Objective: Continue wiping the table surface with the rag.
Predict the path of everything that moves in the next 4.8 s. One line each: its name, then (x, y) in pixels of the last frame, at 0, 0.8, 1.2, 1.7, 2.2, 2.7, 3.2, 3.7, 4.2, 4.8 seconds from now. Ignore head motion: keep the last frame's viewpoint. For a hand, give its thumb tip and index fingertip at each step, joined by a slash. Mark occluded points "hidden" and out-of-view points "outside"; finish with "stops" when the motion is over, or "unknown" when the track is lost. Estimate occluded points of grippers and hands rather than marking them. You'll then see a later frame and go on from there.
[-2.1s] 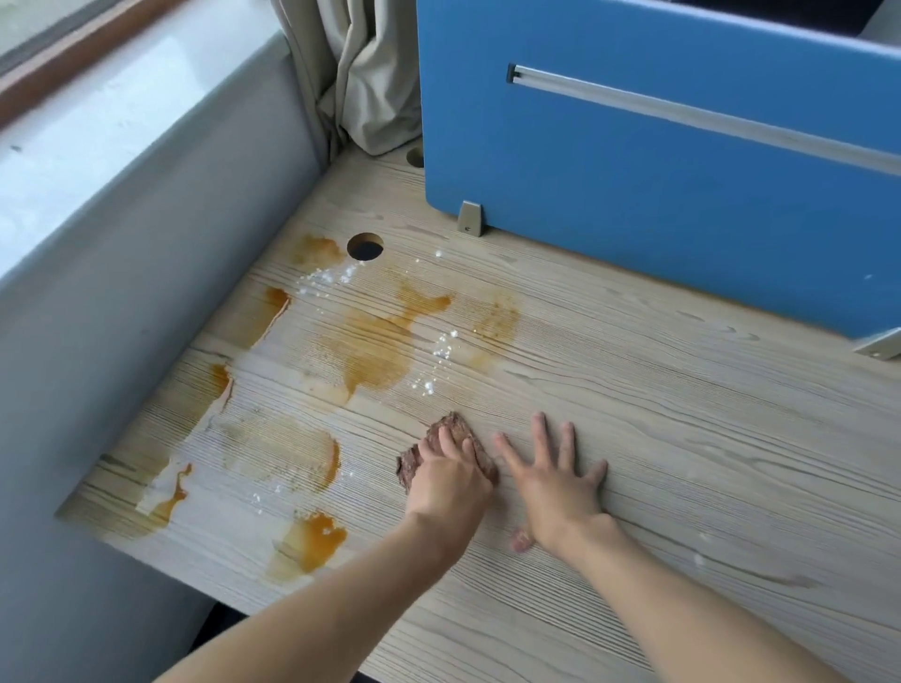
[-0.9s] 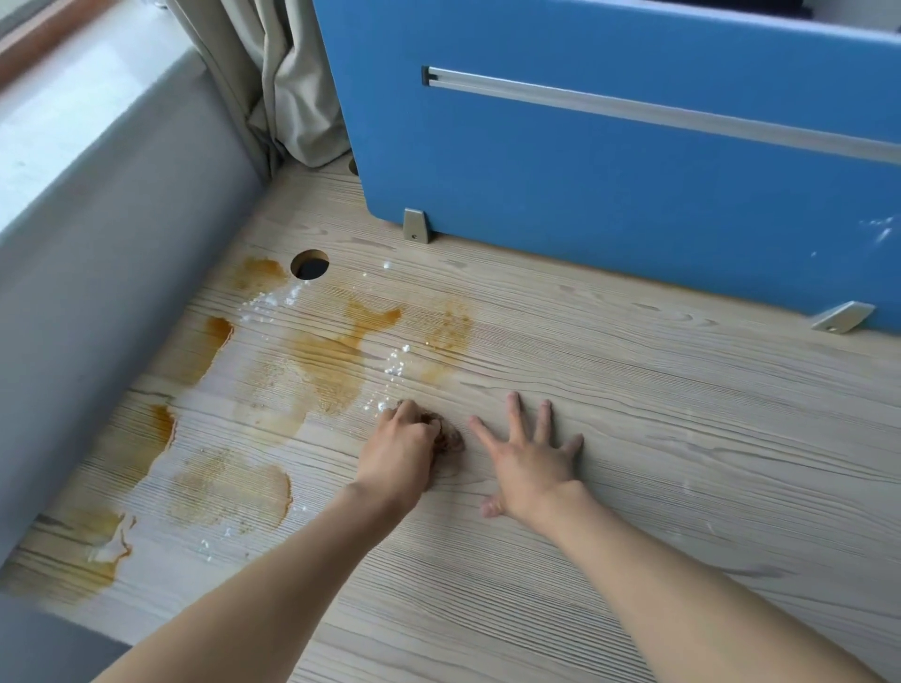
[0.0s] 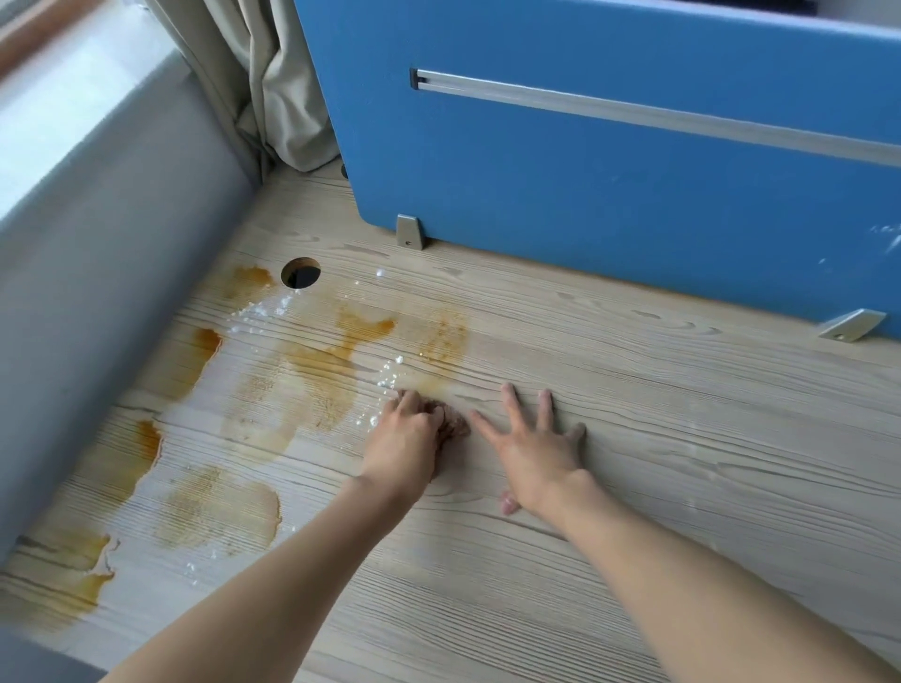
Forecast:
brown rag: (435, 424) (440, 399) (439, 375) (461, 382) (449, 350) (464, 350) (461, 322) (486, 319) (506, 298) (521, 282)
left hand: (424, 430)/(437, 424) (430, 391)/(439, 397) (426, 376)/(438, 377) (454, 376)/(459, 381) (437, 338)/(438, 347) (455, 340)/(460, 344) (448, 313)/(452, 316) (483, 309)/(487, 308) (496, 292)/(501, 291) (544, 319)/(544, 276)
right hand: (506, 507)/(473, 407) (498, 468)/(484, 376) (499, 450)/(495, 362) (500, 447)/(496, 359) (499, 423)/(507, 337) (496, 399)/(511, 325) (504, 393)/(514, 320) (499, 393)/(510, 321) (519, 372)/(549, 306) (519, 372)/(549, 304)

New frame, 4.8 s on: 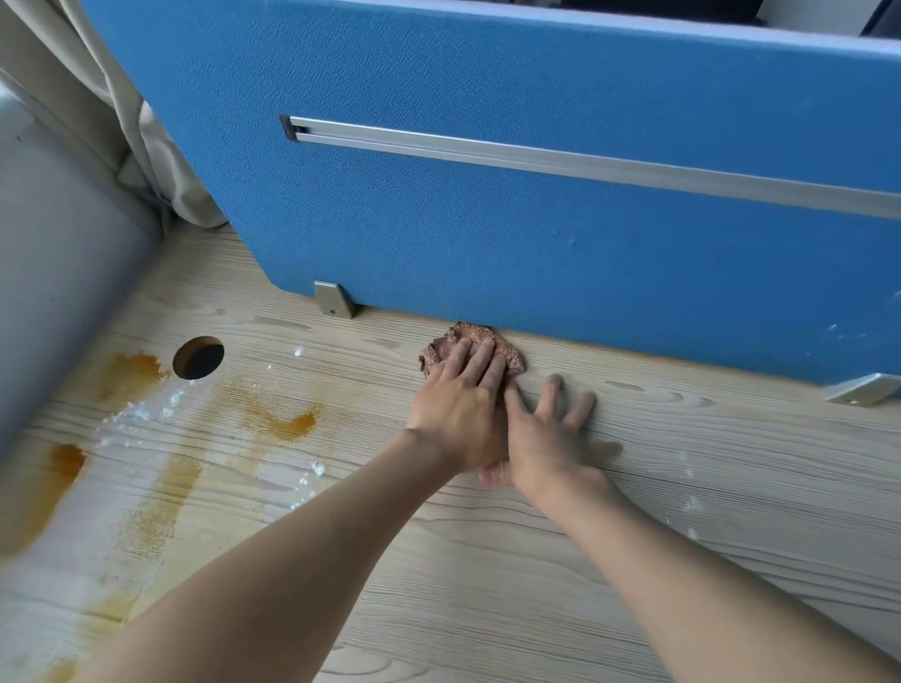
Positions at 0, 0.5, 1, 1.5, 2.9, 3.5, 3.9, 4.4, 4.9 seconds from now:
brown rag: (472, 355) (403, 352) (370, 382) (358, 389) (338, 445) (314, 428) (309, 451) (309, 499) (296, 517)
left hand: (502, 400)/(499, 344) (427, 387)/(420, 335) (377, 424)/(394, 359) (373, 415)/(376, 365) (329, 489)/(364, 418) (306, 466)/(335, 398) (304, 495)/(333, 424) (324, 544)/(336, 475) (299, 559)/(321, 494)
right hand: (475, 472)/(507, 378) (468, 477)/(484, 383) (435, 507)/(446, 400) (437, 506)/(446, 400) (421, 564)/(412, 439) (401, 605)/(396, 475) (405, 615)/(387, 480) (404, 614)/(385, 479) (389, 671)/(375, 512)

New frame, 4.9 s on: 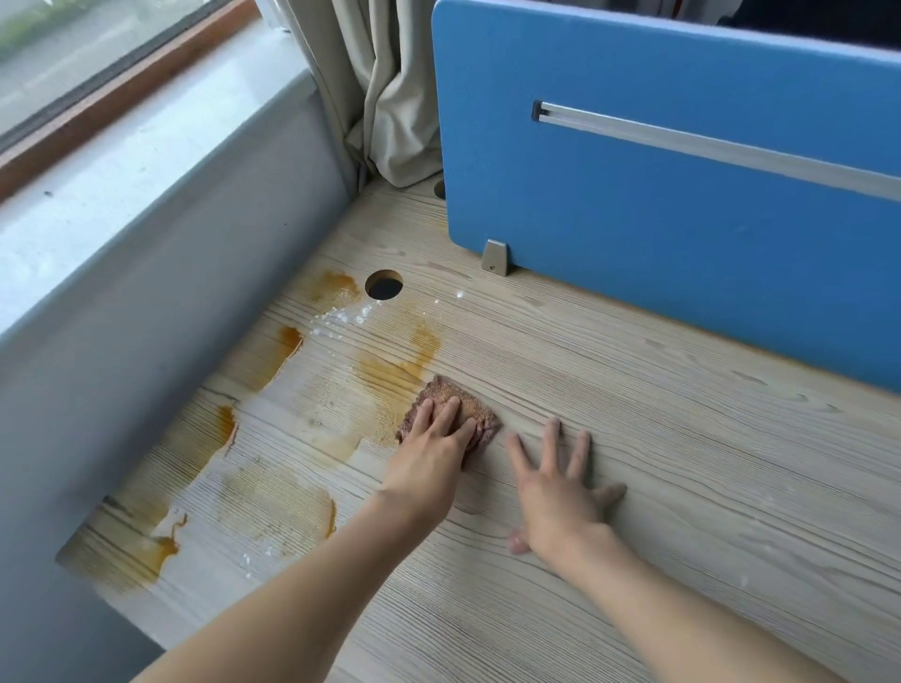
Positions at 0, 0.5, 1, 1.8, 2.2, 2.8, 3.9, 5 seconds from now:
brown rag: (448, 415) (428, 396) (461, 406) (439, 431) (419, 440) (407, 475) (379, 502) (344, 557)
left hand: (447, 447)/(468, 404) (434, 421)/(447, 385) (468, 441)/(487, 390) (437, 468)/(460, 418) (418, 472)/(442, 423) (411, 519)/(431, 458) (383, 548)/(407, 484) (354, 610)/(375, 538)
right hand: (507, 544)/(510, 427) (502, 553)/(502, 442) (499, 564)/(498, 446) (503, 561)/(496, 445) (491, 587)/(481, 472) (480, 596)/(475, 481) (455, 645)/(448, 513) (436, 682)/(428, 547)

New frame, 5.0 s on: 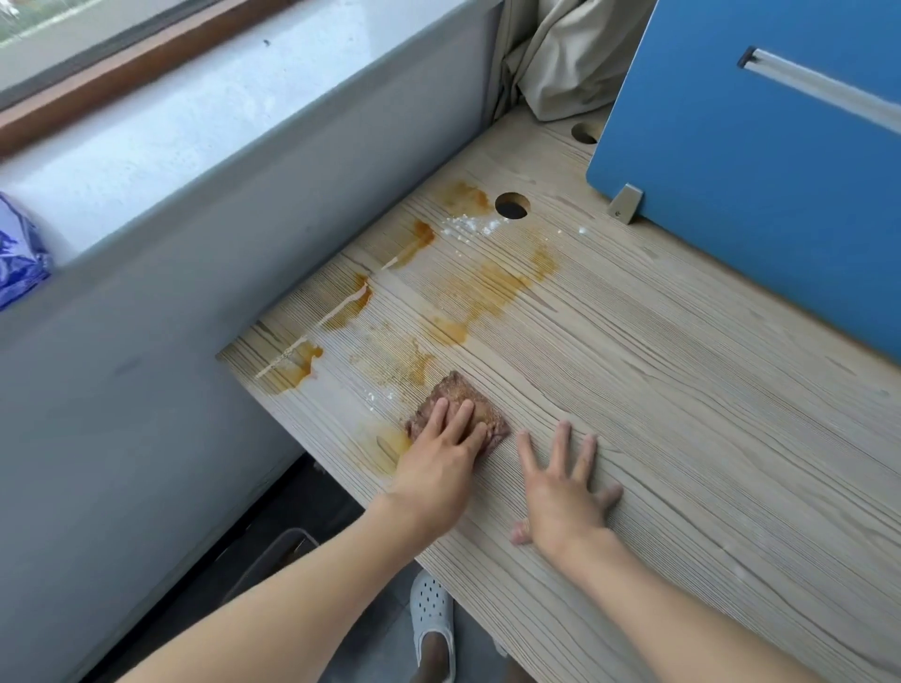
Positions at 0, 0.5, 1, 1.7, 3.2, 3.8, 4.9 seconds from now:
brown rag: (456, 414) (428, 405) (424, 437) (401, 458) (342, 437) (346, 425) (344, 405)
left hand: (459, 454)/(483, 406) (427, 443)/(451, 393) (439, 484)/(453, 430) (430, 495)/(432, 447) (335, 448)/(352, 441) (369, 464)/(365, 434) (378, 437)/(367, 391)
right hand: (511, 528)/(522, 428) (488, 540)/(500, 439) (471, 554)/(483, 452) (472, 555)/(482, 449) (472, 559)/(483, 449) (457, 553)/(456, 435) (455, 514)/(444, 404)

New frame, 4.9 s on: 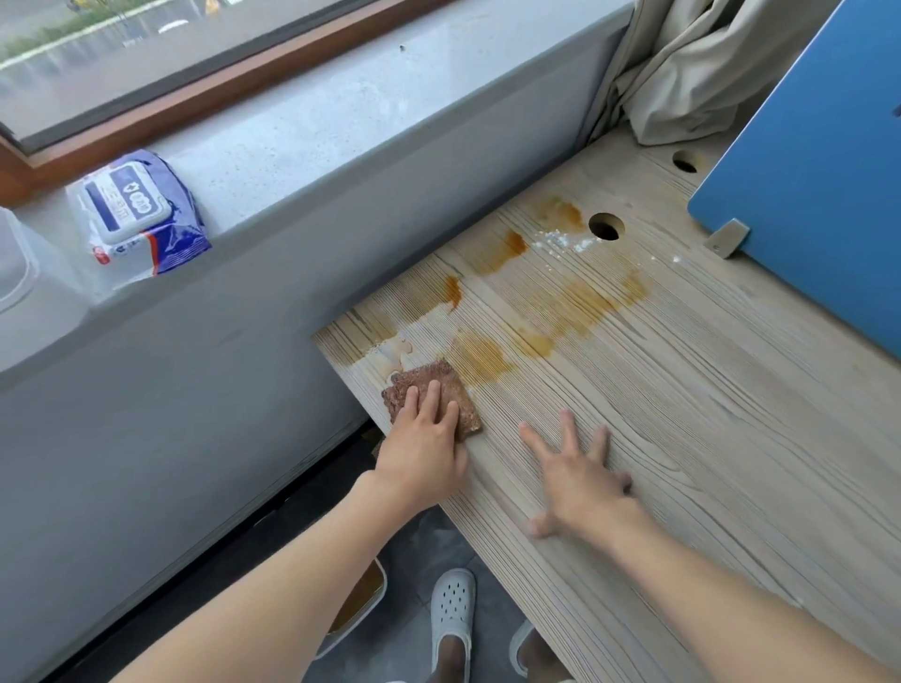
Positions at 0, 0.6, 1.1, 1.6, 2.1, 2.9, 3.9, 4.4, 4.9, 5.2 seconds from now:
brown rag: (431, 401) (445, 402) (459, 380) (472, 384) (479, 370) (496, 366) (508, 375) (519, 372) (532, 366) (534, 374)
left hand: (462, 438)/(452, 391) (474, 444)/(466, 392) (495, 424)/(484, 371) (502, 432)/(493, 379) (510, 416)/(501, 365) (524, 413)/(517, 364) (531, 429)/(531, 375) (546, 422)/(544, 371) (552, 420)/(556, 367) (558, 422)/(558, 370)
right hand: (526, 526)/(524, 415) (559, 502)/(549, 401) (555, 501)/(549, 401) (561, 498)/(554, 401) (563, 473)/(576, 383) (563, 472)/(574, 381) (585, 444)/(610, 361) stops

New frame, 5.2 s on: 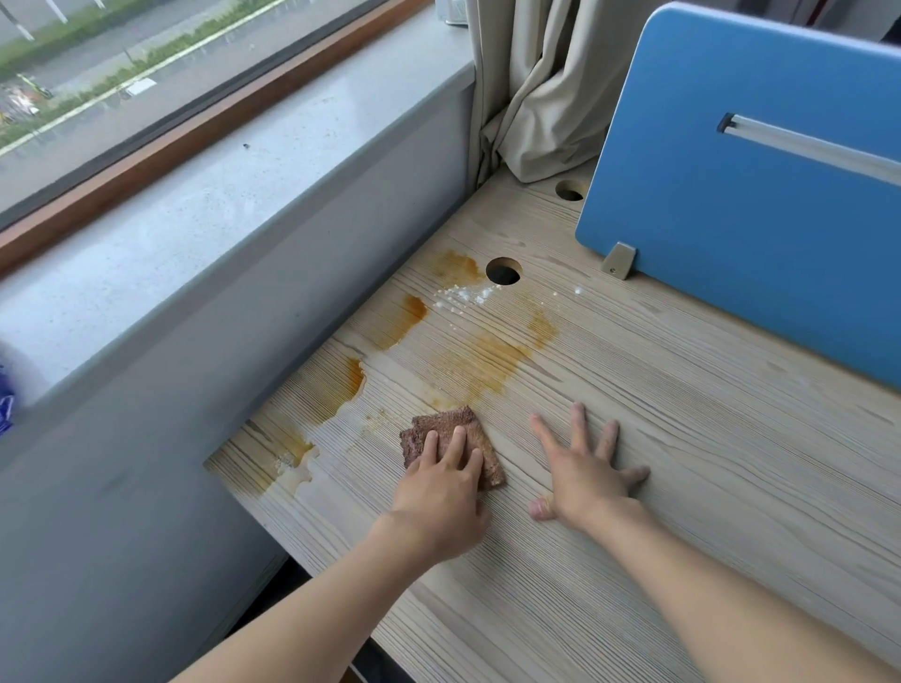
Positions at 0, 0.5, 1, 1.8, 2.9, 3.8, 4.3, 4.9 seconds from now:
brown rag: (452, 449) (464, 426) (469, 419) (484, 411) (496, 389) (499, 359) (512, 368) (515, 332)
left hand: (485, 499)/(478, 437) (499, 473)/(489, 417) (496, 468)/(497, 419) (509, 465)/(512, 409) (516, 442)/(515, 384) (518, 395)/(518, 350) (532, 408)/(530, 361) (533, 366)/(532, 326)
right hand: (529, 508)/(533, 409) (527, 506)/(535, 411) (530, 511)/(535, 414) (531, 510)/(535, 411) (551, 471)/(576, 387) (552, 471)/(577, 387) (551, 470)/(576, 386) (572, 439)/(591, 358)

